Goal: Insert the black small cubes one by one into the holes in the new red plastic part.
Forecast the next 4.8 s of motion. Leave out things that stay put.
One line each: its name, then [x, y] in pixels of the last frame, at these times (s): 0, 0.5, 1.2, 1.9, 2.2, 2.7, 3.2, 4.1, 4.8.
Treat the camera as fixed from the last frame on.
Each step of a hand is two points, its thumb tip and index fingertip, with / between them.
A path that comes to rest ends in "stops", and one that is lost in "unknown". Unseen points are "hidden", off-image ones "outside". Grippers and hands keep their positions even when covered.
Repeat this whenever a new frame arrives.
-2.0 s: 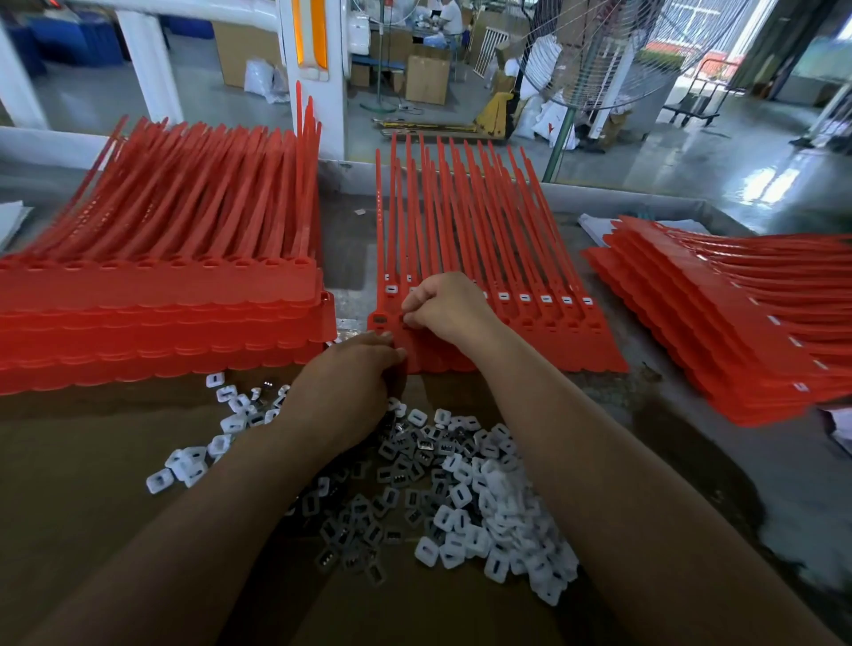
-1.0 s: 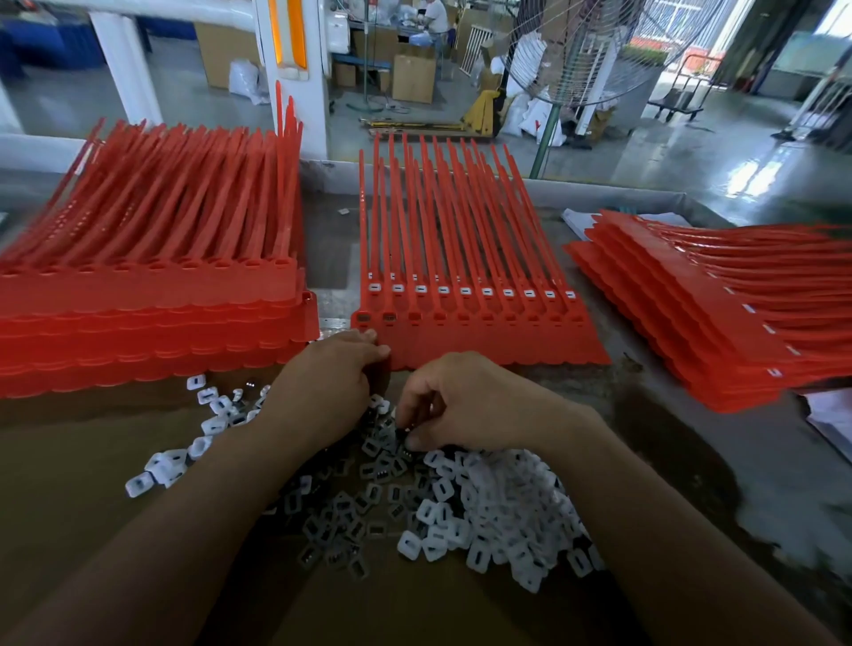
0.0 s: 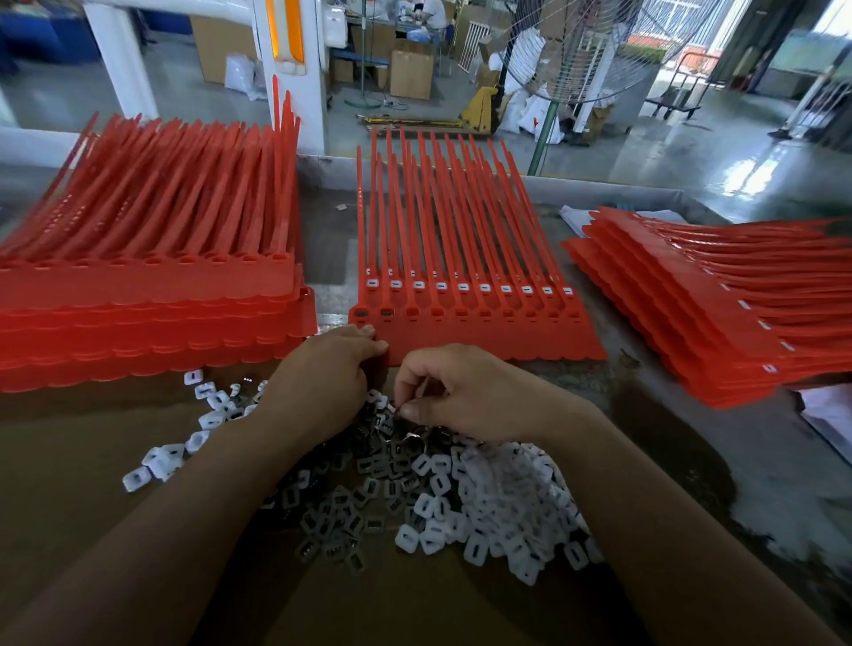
small dark metal insert: [398, 412] [430, 335] [411, 311] stops
small dark metal insert: hidden hidden hidden hidden hidden [393, 404] [389, 406] [443, 295] [435, 310]
right hand: [390, 407]/[392, 408] [426, 332]/[421, 334] [413, 305]/[403, 312] [415, 308]/[410, 305] [413, 324]/[404, 312] [390, 409]/[377, 398] [386, 407]/[390, 401] [448, 292]/[439, 297] [440, 305]/[426, 314]

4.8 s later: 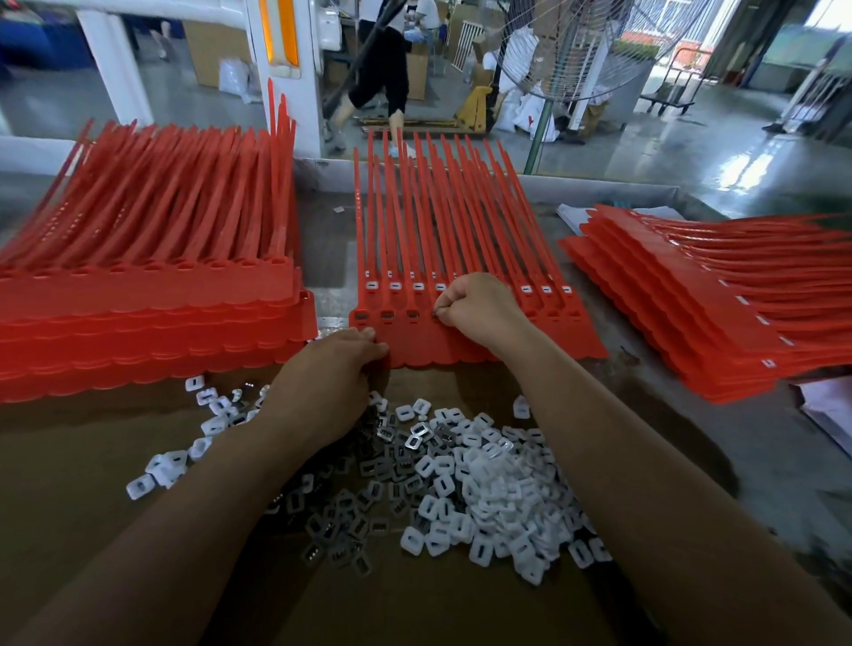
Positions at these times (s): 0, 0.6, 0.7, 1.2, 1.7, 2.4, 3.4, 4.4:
small dark metal insert: hidden hidden hidden [403, 436] [416, 409] [448, 349] [463, 310] [462, 309]
right hand: [440, 307]/[426, 316] [433, 306]/[433, 304] [423, 317]/[421, 314] [399, 440]/[385, 426] [405, 413]/[405, 407] [444, 341]/[440, 350] [466, 305]/[456, 307] [467, 301]/[457, 298]

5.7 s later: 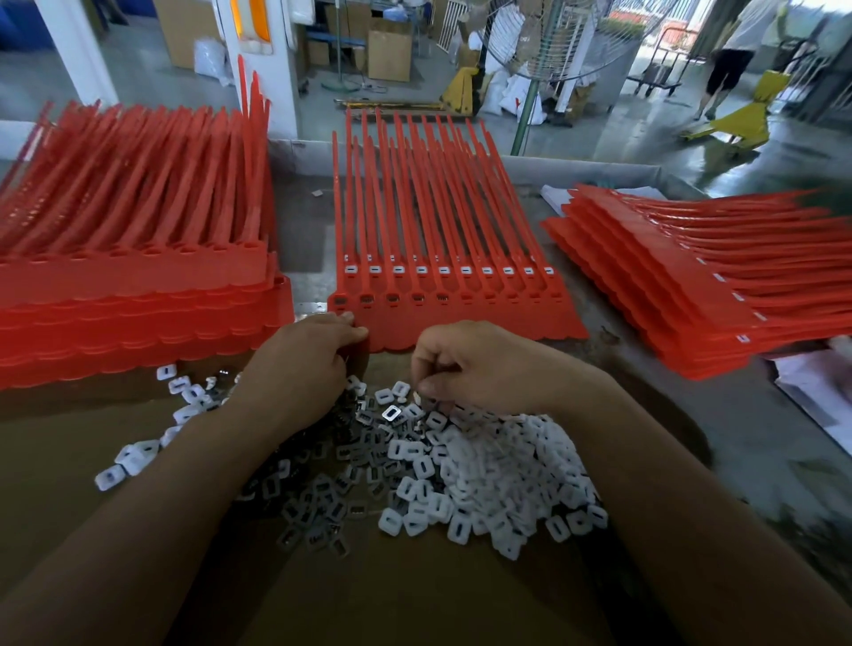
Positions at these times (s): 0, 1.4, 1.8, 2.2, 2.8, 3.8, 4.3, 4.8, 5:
small dark metal insert: [417, 394] [421, 365] [411, 371] [415, 396] [415, 398] [473, 313] [460, 284] [462, 295] [464, 293]
right hand: [411, 388]/[413, 389] [412, 367]/[415, 364] [409, 374]/[404, 371] [401, 395]/[414, 387] [396, 407]/[422, 404] [471, 323]/[470, 313] [461, 281]/[450, 277] [466, 294]/[452, 292] [462, 296]/[455, 283]

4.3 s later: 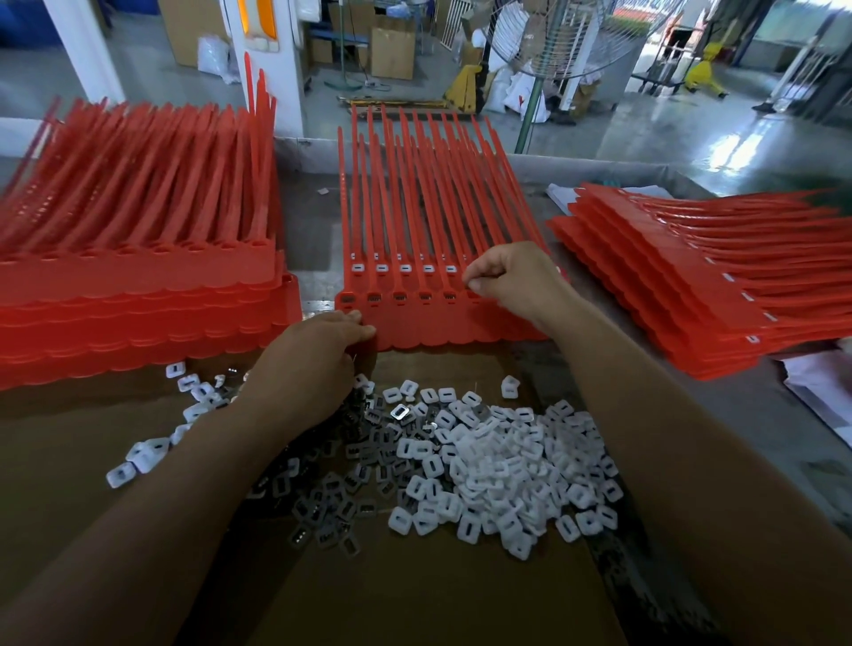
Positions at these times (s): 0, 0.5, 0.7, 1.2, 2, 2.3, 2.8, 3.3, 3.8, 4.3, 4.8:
small dark metal insert: hidden hidden hidden hidden [423, 398] [444, 363] [490, 321] [506, 291] [497, 294] stops
right hand: [468, 282]/[457, 277] [473, 295]/[459, 293] [470, 296]/[462, 283] [446, 303]/[443, 285] [414, 396]/[426, 401] [430, 364]/[438, 359] [485, 325]/[490, 320] [502, 290]/[498, 288] [499, 287]/[493, 285] [522, 313]/[498, 277] [527, 309]/[504, 275]

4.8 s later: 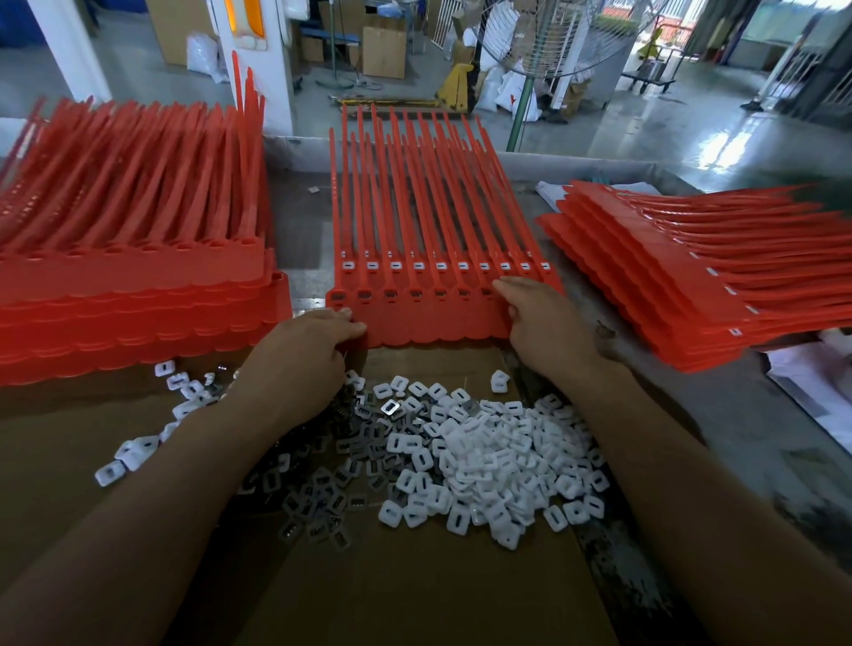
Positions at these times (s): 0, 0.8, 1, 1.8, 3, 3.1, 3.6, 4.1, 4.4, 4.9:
small dark metal insert: hidden [390, 410] [389, 415] [463, 328] [510, 288] stops
right hand: [514, 305]/[491, 271] [380, 412]/[373, 402] [382, 410]/[380, 404] [456, 332]/[461, 331] [508, 292]/[502, 279] [508, 291]/[503, 281] [516, 284]/[505, 277] [474, 295]/[463, 291] [382, 399]/[378, 394] [378, 409]/[378, 406]

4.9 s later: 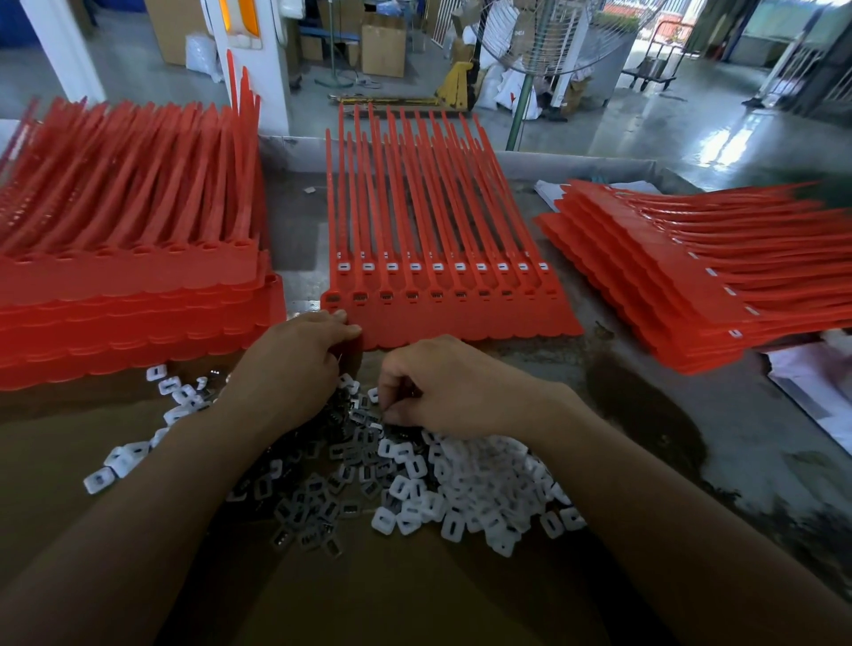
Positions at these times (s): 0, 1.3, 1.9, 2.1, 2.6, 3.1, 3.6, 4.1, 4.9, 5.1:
small dark metal insert: [382, 417] [528, 291] stops
small dark metal insert: hidden hidden hidden hidden hidden hidden [386, 431] [395, 407] [541, 280] [549, 287]
right hand: [375, 412]/[375, 409] [532, 287]/[519, 291] [528, 288]/[524, 281] [530, 284]/[523, 281] [542, 287]/[526, 274] [387, 409]/[377, 400] [378, 437]/[381, 423] [390, 419]/[375, 402] [544, 282]/[537, 272] [556, 284]/[546, 277]

